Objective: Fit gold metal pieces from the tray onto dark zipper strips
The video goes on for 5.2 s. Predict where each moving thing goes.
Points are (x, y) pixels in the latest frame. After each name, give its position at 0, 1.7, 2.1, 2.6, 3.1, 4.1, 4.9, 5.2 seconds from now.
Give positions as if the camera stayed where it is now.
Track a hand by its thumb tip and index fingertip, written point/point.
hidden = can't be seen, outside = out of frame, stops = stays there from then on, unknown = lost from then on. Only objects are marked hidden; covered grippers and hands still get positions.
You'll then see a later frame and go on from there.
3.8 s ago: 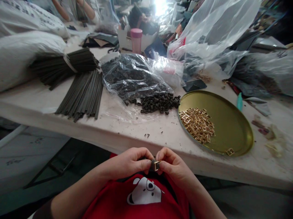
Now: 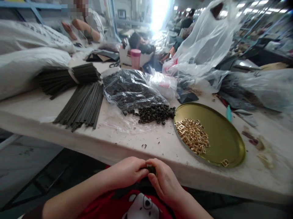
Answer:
dark strip with gold buckle: (151, 169) hidden (131, 134) stops
dark zipper strip: hidden (98, 133) (115, 188) (137, 210) outside (143, 140) stops
left hand: (151, 169)/(151, 172) (105, 117)/(101, 124) (101, 200)/(99, 199) (160, 216)/(160, 200) outside/(191, 215) (146, 141)/(150, 145) (143, 145)/(148, 144) (144, 144)/(140, 146)

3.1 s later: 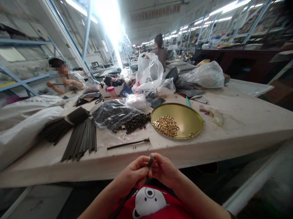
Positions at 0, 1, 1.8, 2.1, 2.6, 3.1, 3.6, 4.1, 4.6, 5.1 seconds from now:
dark zipper strip: (142, 175) (128, 142) (129, 142) (128, 142) (125, 149) (131, 136) (131, 139) (133, 136) (136, 135) (136, 138)
small black loop: hidden hidden hidden hidden (141, 128) (137, 131) (133, 138) (132, 136) (135, 136) (135, 139)
left hand: (152, 166)/(153, 164) (129, 142)/(132, 143) (127, 144)/(132, 144) (128, 144)/(126, 147) (131, 139)/(131, 140) (132, 136)/(131, 141) (133, 141)/(132, 145) (130, 136)/(134, 140) (134, 137)/(134, 142) (134, 141)/(135, 145)
right hand: (150, 154)/(154, 161) (132, 140)/(130, 142) (130, 137)/(134, 144) (139, 129)/(141, 132) (141, 128)/(143, 129) (137, 130)/(139, 133) (133, 137)/(135, 138) (138, 134)/(139, 136) (156, 123)/(157, 125) (157, 124)/(155, 124)

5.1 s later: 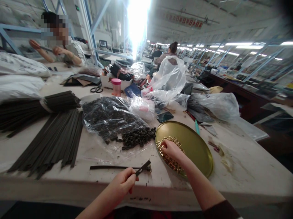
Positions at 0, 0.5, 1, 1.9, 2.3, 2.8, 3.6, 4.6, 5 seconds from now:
dark zipper strip: (140, 171) (127, 167) (127, 167) (124, 170) (125, 171) (126, 171) (126, 180) (128, 183) (130, 182)
gold metal buckle: (161, 147) (138, 166) (134, 166) (133, 169) (136, 168) (139, 166) (131, 181) (132, 183) (131, 186)
small black loop: (138, 173) (128, 165) (126, 167) (123, 172) (122, 175) hidden hidden hidden hidden
left hand: (136, 176)/(136, 182) (137, 165)/(136, 168) (134, 166)/(133, 172) (132, 172)/(132, 173) (131, 174)/(131, 178) (124, 176)/(128, 180) (132, 182)/(130, 189) (132, 186)/(132, 196) (132, 186)/(130, 199)
right hand: (164, 148)/(162, 147) (140, 166)/(143, 163) (134, 169)/(133, 166) (133, 174)/(135, 168) (136, 168)/(136, 163) (140, 166)/(137, 159) (134, 175)/(133, 181) (133, 181)/(133, 183) (134, 185)/(134, 187)

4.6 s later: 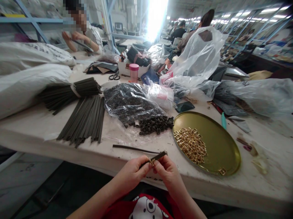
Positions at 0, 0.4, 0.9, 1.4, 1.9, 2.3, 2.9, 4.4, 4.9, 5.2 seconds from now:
dark zipper strip: (148, 162) (150, 161) (149, 164) (148, 163) (147, 164) (147, 164) (148, 163) (152, 174) (150, 173) (148, 170)
gold metal buckle: (152, 162) (151, 164) (152, 167) (152, 165) (152, 165) (152, 163) (151, 164) (155, 176) (152, 173) (151, 170)
left hand: (152, 165)/(152, 173) (152, 164)/(150, 174) (153, 167)/(155, 177) (151, 167)/(154, 175) (153, 168)/(153, 169) (152, 167)/(152, 168) (150, 164)/(149, 170) (155, 175)/(152, 181) (153, 174)/(152, 180) (149, 173)/(151, 177)
right hand: (154, 161)/(153, 163) (154, 164)/(154, 166) (155, 162)/(156, 166) (154, 162)/(155, 166) (155, 162)/(154, 163) (152, 162)/(151, 162) (154, 166)/(156, 166) (159, 176)/(160, 176) (155, 177)/(159, 174) (152, 172)/(154, 170)

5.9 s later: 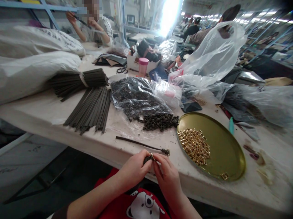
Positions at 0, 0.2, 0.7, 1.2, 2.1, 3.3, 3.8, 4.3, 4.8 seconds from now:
dark zipper strip: (148, 159) (149, 159) (148, 160) (150, 161) (151, 158) (149, 153) (149, 152) (148, 152) (147, 160)
gold metal buckle: (152, 156) (155, 157) (152, 156) (153, 160) (158, 160) (153, 151) (153, 151) (153, 151) (155, 156)
left hand: (151, 160)/(153, 161) (152, 161)/(152, 162) (153, 159)/(150, 165) (152, 162)/(150, 169) (159, 160)/(156, 165) (153, 155)/(153, 158) (150, 152)/(153, 151) (149, 153)/(150, 149) (147, 166)/(153, 153)
right hand: (156, 163)/(151, 155) (159, 161)/(155, 153) (156, 158)/(155, 153) (157, 163)/(155, 156) (163, 150)/(160, 147) (155, 151)/(158, 155) (155, 150)/(155, 151) (157, 149)/(153, 150) (149, 158)/(146, 153)

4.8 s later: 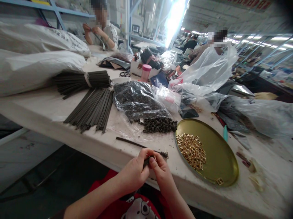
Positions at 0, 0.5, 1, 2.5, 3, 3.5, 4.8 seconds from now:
dark zipper strip: (147, 161) (147, 166) (149, 169) hidden hidden hidden (141, 145)
dark zipper strip: hidden hidden hidden hidden (102, 119) (118, 117) (151, 156)
gold metal buckle: (156, 157) (158, 162) (160, 167) hidden hidden hidden (169, 152)
left hand: (148, 166)/(154, 154) (148, 171)/(153, 156) (147, 171)/(149, 170) (111, 111)/(109, 110) (105, 111)/(103, 108) (110, 123)/(115, 123) (153, 159)/(153, 161)
right hand: (150, 158)/(146, 154) (152, 165)/(150, 165) (155, 165)/(152, 168) unknown

